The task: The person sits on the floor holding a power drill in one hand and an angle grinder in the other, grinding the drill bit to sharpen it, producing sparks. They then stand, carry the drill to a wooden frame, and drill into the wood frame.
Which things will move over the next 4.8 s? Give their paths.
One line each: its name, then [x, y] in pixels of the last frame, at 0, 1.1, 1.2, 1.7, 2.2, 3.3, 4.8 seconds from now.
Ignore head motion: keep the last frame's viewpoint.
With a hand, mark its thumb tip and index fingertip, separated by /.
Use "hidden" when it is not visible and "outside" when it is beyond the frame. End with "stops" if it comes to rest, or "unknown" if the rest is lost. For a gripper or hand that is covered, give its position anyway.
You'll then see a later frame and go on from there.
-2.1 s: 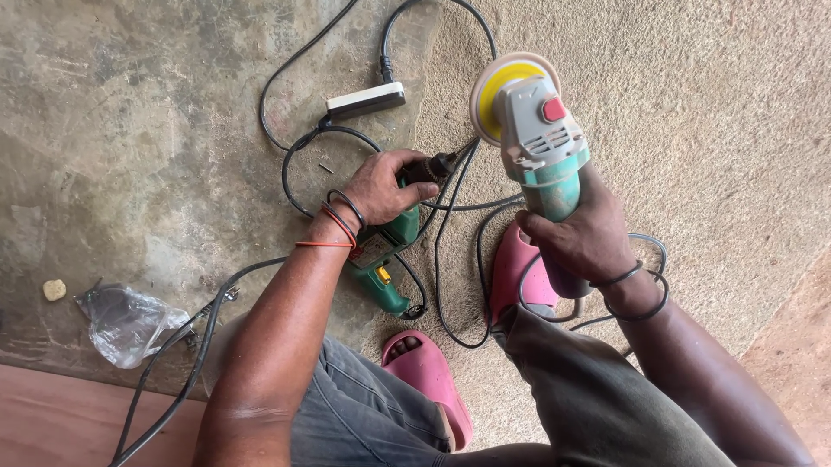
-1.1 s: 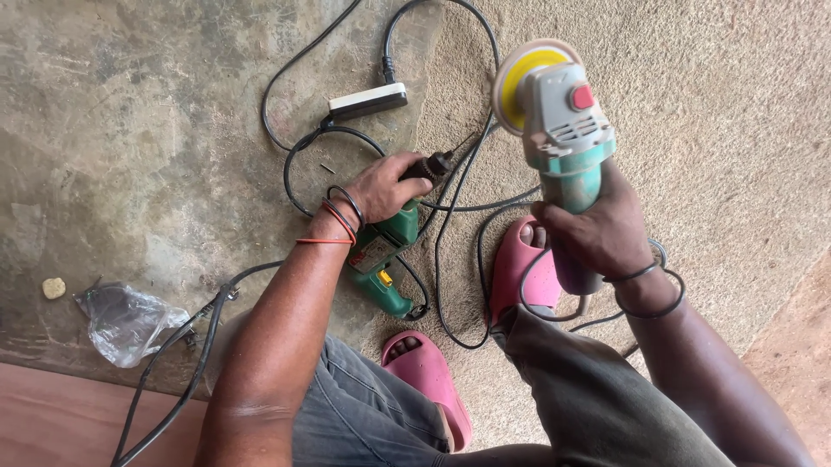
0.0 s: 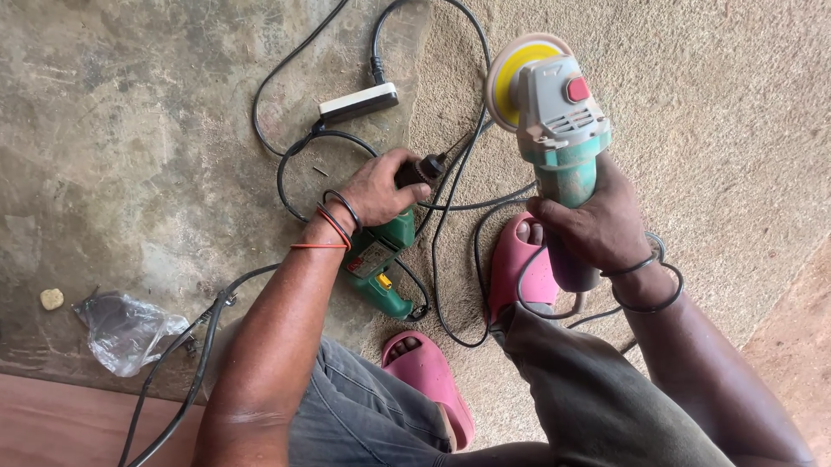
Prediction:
teal angle grinder: [564, 153] [539, 158] [536, 157] [525, 166] [539, 156] [549, 155] [574, 151]
left hand: [428, 191]/[418, 164] [432, 195]/[422, 164] [432, 196]/[423, 165] [433, 197]/[425, 168] [433, 197]/[425, 167] [428, 202]/[419, 171] [425, 209]/[420, 187]
right hand: [533, 206]/[556, 153] [514, 209]/[533, 161] [512, 208]/[531, 162] [505, 216]/[525, 164] [515, 208]/[535, 160] [522, 207]/[539, 162] [544, 198]/[564, 153]

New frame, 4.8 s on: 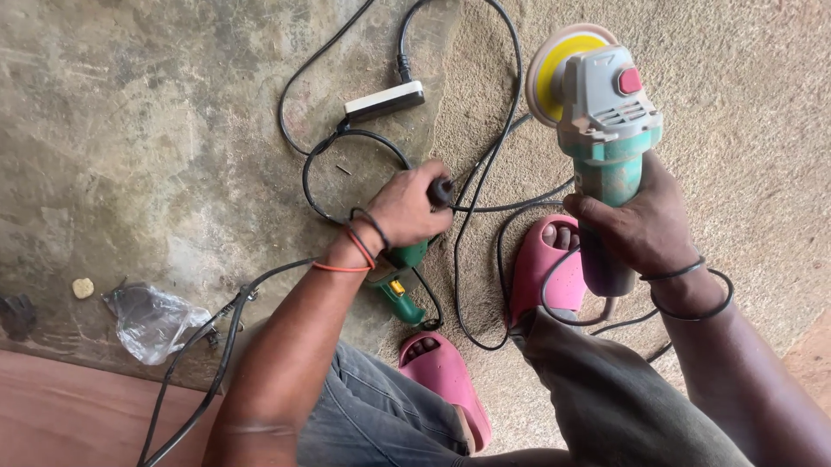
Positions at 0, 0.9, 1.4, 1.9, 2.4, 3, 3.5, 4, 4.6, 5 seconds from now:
green power drill: [401, 254] [411, 250] [412, 247] [387, 229] [396, 232] stops
teal angle grinder: [606, 152] [551, 179] [593, 153] [682, 126] [671, 119] [652, 143] [587, 129] [579, 130] [570, 135] [598, 95]
left hand: [446, 209]/[441, 186] [456, 194]/[447, 167] [450, 177]/[438, 150] [506, 197]/[499, 149] [597, 270]/[576, 225] [605, 281]/[601, 268] [576, 253]/[555, 225] [562, 246]/[524, 209] [561, 251]/[525, 209] [545, 250]/[520, 199]
right hand: [572, 201]/[595, 154] [535, 230]/[554, 170] [567, 204]/[576, 164] [678, 134]/[645, 116] [671, 117]/[634, 114] [671, 180]/[614, 143] [553, 168]/[558, 149] [530, 165]/[559, 133] [527, 170]/[552, 141] [575, 135]/[600, 78]

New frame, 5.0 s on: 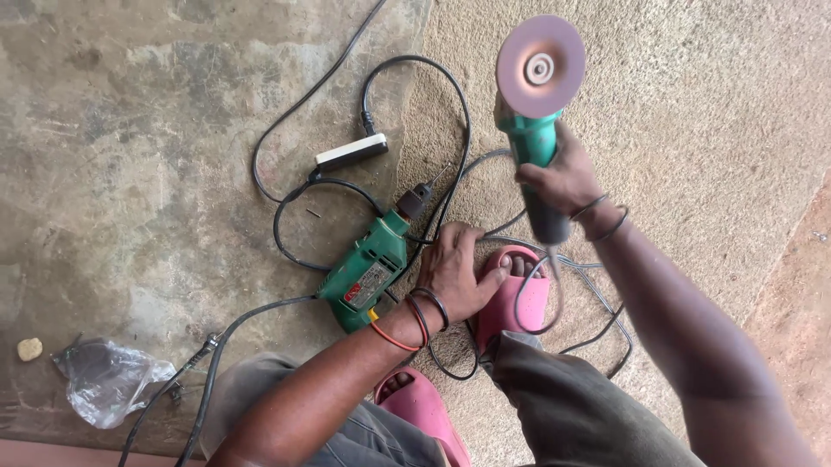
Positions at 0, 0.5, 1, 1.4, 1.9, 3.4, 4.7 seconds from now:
green power drill: [369, 269] [369, 269] [369, 269] [369, 269] [359, 268] [376, 286] outside
teal angle grinder: [535, 140] [537, 106] [522, 109] [521, 112] [529, 117] [541, 126] [541, 126]
left hand: [502, 274]/[477, 230] [486, 280]/[469, 242] [482, 282]/[468, 248] [483, 282]/[470, 250] [456, 250]/[440, 217] [403, 246]/[385, 230] unknown
right hand: [519, 173]/[534, 126] [527, 140]/[539, 90] [518, 142]/[524, 98] [517, 145]/[524, 101] [522, 152]/[542, 92] [487, 315]/[476, 279] outside

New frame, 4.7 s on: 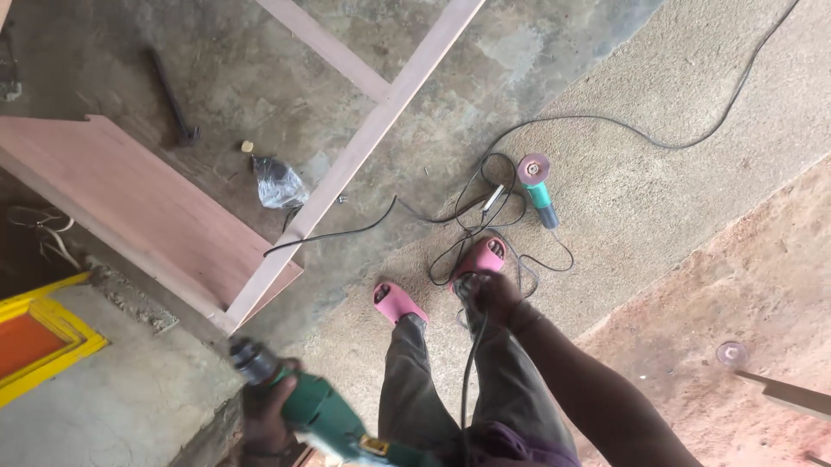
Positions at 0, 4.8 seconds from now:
green power drill: [319, 413] [347, 439]
left hand: [286, 382]/[286, 367] [345, 442]/[355, 443]
right hand: [483, 265]/[480, 277] [461, 308]/[454, 307]

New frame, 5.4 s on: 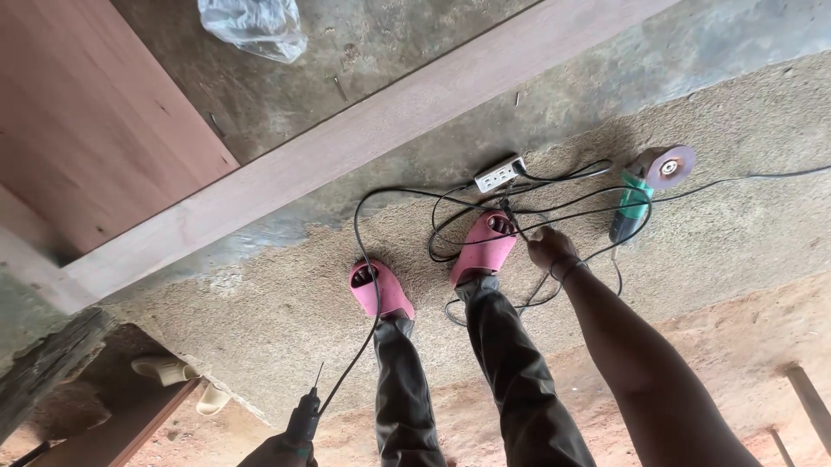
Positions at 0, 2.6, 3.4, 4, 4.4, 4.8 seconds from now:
green power drill: [299, 437] [327, 465] outside hidden hidden hidden
left hand: [309, 448]/[310, 454] [297, 407]/[305, 382] unknown
right hand: [532, 242]/[533, 237] outside unknown

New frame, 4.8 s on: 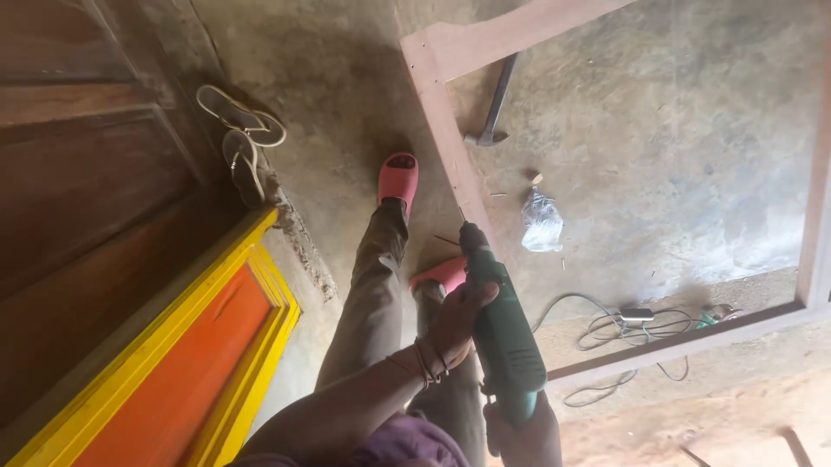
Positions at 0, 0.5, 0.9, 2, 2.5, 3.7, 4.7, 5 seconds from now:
green power drill: [503, 331] [500, 297] [497, 296] [503, 298] [502, 296] [510, 300] [502, 298] [501, 298]
left hand: [490, 287]/[499, 286] [480, 254]/[493, 256] [477, 254]/[491, 259] [483, 256]/[494, 256] [482, 255]/[493, 251] [451, 203]/[457, 191] [461, 206]/[443, 184] [455, 205]/[444, 185]
right hand: [490, 407]/[495, 382] [494, 376]/[506, 355] [493, 373]/[504, 351] [501, 372]/[508, 348] [500, 370]/[510, 346] [507, 373]/[528, 352] [498, 366]/[523, 347] [497, 365]/[518, 350]

